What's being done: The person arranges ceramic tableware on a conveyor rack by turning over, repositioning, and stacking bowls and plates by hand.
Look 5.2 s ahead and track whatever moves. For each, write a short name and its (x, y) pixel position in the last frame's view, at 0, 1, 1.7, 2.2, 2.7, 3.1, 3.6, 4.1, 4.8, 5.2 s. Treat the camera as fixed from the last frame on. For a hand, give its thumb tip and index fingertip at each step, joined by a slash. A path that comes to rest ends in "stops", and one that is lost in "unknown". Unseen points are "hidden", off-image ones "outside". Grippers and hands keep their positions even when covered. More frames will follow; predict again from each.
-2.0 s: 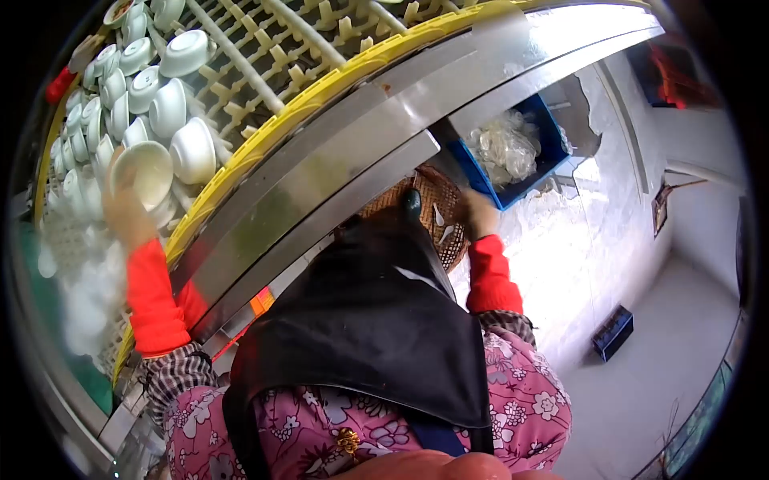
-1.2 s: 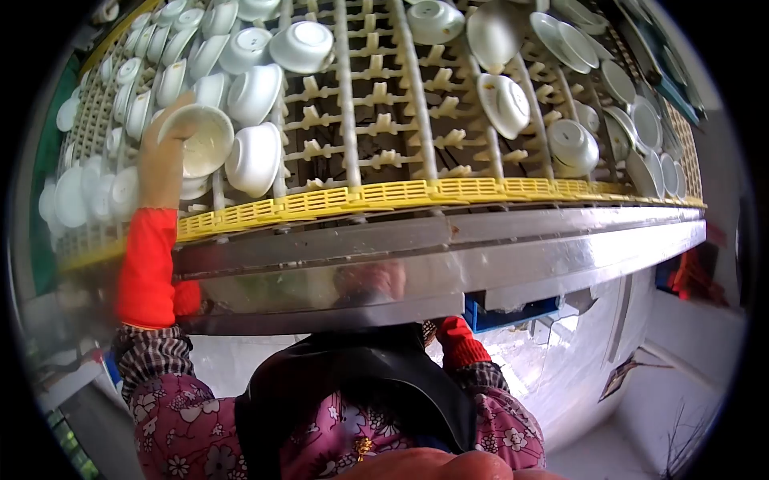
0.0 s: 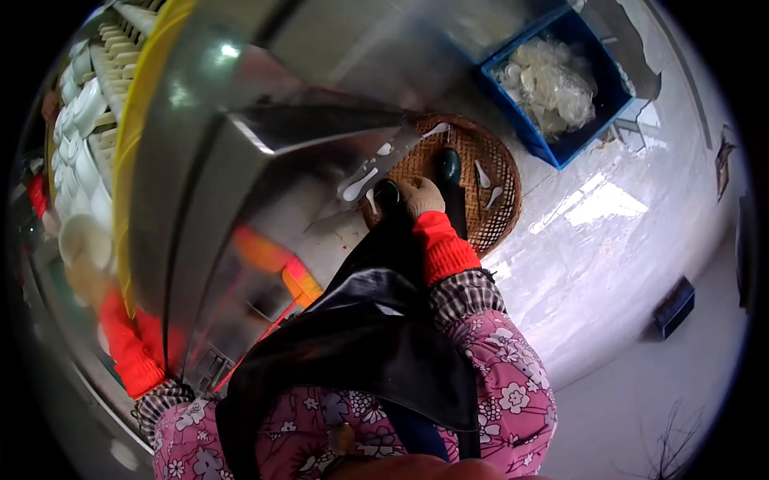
white ceramic bowl: (84, 244) hidden (59, 250) (120, 195) (112, 156) (90, 55) (114, 19) (105, 55) hidden (160, 80)
clear plastic wrap: hidden hidden hidden hidden hidden hidden hidden (84, 66) hidden (136, 79)
white ceramic spoon: (358, 185) (403, 159) (413, 168) (413, 168) hidden hidden hidden hidden hidden hidden
left hand: (79, 242)/(75, 238) (78, 310)/(70, 306) (76, 264)/(68, 258) (99, 224)/(94, 211) (75, 184)/(72, 170) unknown
right hand: (397, 181)/(409, 175) (341, 161)/(334, 143) (379, 169)/(392, 159) (496, 198)/(499, 198) (83, 125)/(118, 75) (73, 86)/(102, 64) (194, 23)/(202, 16) (78, 86)/(103, 68) (151, 22)/(148, 22) (164, 63)/(170, 62)

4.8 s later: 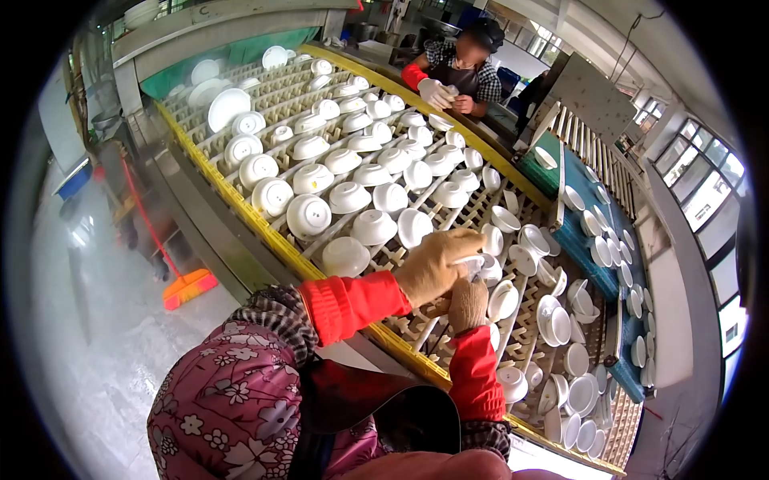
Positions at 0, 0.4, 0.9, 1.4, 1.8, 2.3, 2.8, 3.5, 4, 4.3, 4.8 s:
white ceramic bowl: (469, 264) (401, 268) (424, 330) (411, 252) (407, 280) (401, 265) stops
clear plastic wrap: (475, 269) (410, 268) (499, 282) outside hidden hidden hidden hidden hidden hidden hidden
black chopstick: hidden (423, 286) (474, 330) (503, 465) outside (592, 401) hidden hidden hidden hidden (494, 384)
white ceramic plate: (546, 322) (546, 322) (546, 322) (546, 322) (546, 322) (546, 322) (546, 322) (535, 320) (466, 314) (437, 286) (347, 106)
small white bowl: (560, 325) (560, 325) (560, 325) (560, 325) (560, 325) (560, 325) (560, 325) (556, 328) (497, 319) (464, 269) (345, 98)
left hand: (472, 265)/(484, 245) (408, 252)/(422, 244) (415, 322)/(432, 311) (408, 240)/(418, 232) (400, 298)/(406, 279) (419, 311)/(428, 297) (444, 320)/(443, 316) (442, 335)/(452, 324) (461, 298)/(469, 302) (442, 273)/(443, 261) (363, 140)/(362, 131)
right hand: (442, 281)/(444, 275) (411, 301)/(410, 297) (498, 296)/(510, 296) outside outside (582, 398)/(580, 391) (552, 337)/(562, 333) (551, 334)/(548, 333) (502, 320)/(503, 312) (493, 294)/(490, 285) (527, 351)/(531, 334)

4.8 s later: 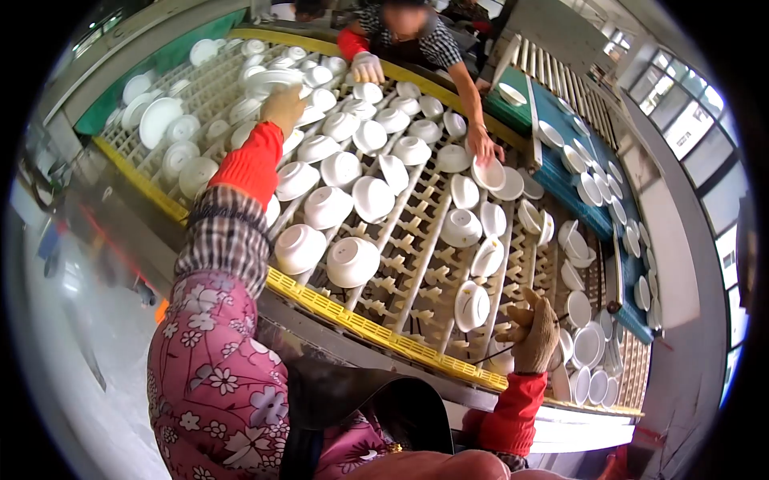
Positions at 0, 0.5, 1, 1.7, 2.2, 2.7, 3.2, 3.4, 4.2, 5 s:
black chopstick: (493, 355) (549, 370) (541, 389) (536, 378) (531, 371) (561, 351) (559, 365) (558, 370) (556, 380) (588, 351)
white ceramic plate: (272, 84) (311, 108) (311, 108) (311, 108) (311, 108) (311, 108) hidden hidden hidden hidden
deep white bowl: (501, 356) (501, 356) (501, 356) (501, 356) (514, 323) (485, 322) (481, 310) (483, 288) (325, 80) hidden
shallow white bowl: (561, 383) (561, 383) (561, 383) (557, 369) (554, 363) (513, 311) (511, 295) (514, 281) (330, 77) hidden
left hand: (304, 114)/(301, 105) (472, 299)/(488, 264) (459, 334)/(481, 297) (496, 374)/(516, 319) (507, 329)/(518, 310) (487, 324)/(502, 307) (491, 310)/(502, 291) (503, 264)/(502, 257) (328, 70)/(315, 54) (438, 310)/(449, 289)
right hand: (523, 315)/(525, 295) (588, 341)/(594, 330) (573, 377)/(578, 373) (566, 363)/(565, 361) (566, 354)/(568, 353) (582, 329)/(589, 317) (564, 358)/(567, 360) (539, 366)/(554, 361) (570, 371)/(583, 365) (579, 375)/(590, 378)

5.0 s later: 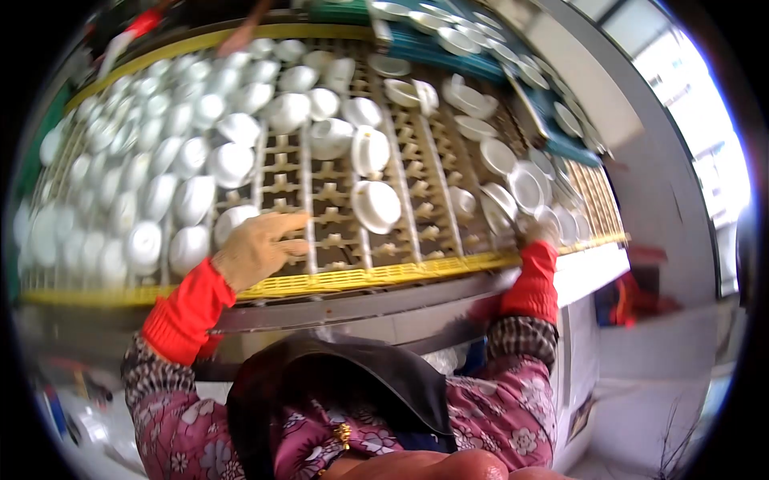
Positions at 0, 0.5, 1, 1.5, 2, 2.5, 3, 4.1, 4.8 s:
black chopstick: (514, 197) (525, 163) (503, 171) (511, 178) (520, 186) (529, 195) hidden (419, 231) (418, 208)
white ceramic bowl: (499, 202) (499, 202) (499, 202) (498, 196) (343, 214) (333, 221) (335, 228) (287, 210) (287, 210)
white ceramic bowl: (497, 156) (497, 156) (497, 156) (497, 156) (497, 156) (497, 156) (484, 146) (285, 143) (285, 143)
small white bowl: (239, 128) (239, 128) (239, 128) (239, 128) (239, 128) (239, 128) (239, 128) (239, 128) (242, 97)
left hand: (306, 250)/(306, 220) (308, 242)/(306, 212) (313, 238)/(318, 211) (323, 197)/(335, 195) (328, 211)/(337, 206) (328, 202)/(334, 206) (334, 223)/(336, 211) (257, 163)/(251, 139) (225, 81)/(228, 79)
right hand: (519, 222)/(533, 220) (511, 171)/(517, 165) (499, 172)/(513, 175) (476, 174)/(477, 176) (447, 145)/(445, 134) (469, 160)/(481, 164) (475, 162)/(482, 165) (417, 182)/(407, 162) (395, 195)/(385, 192)

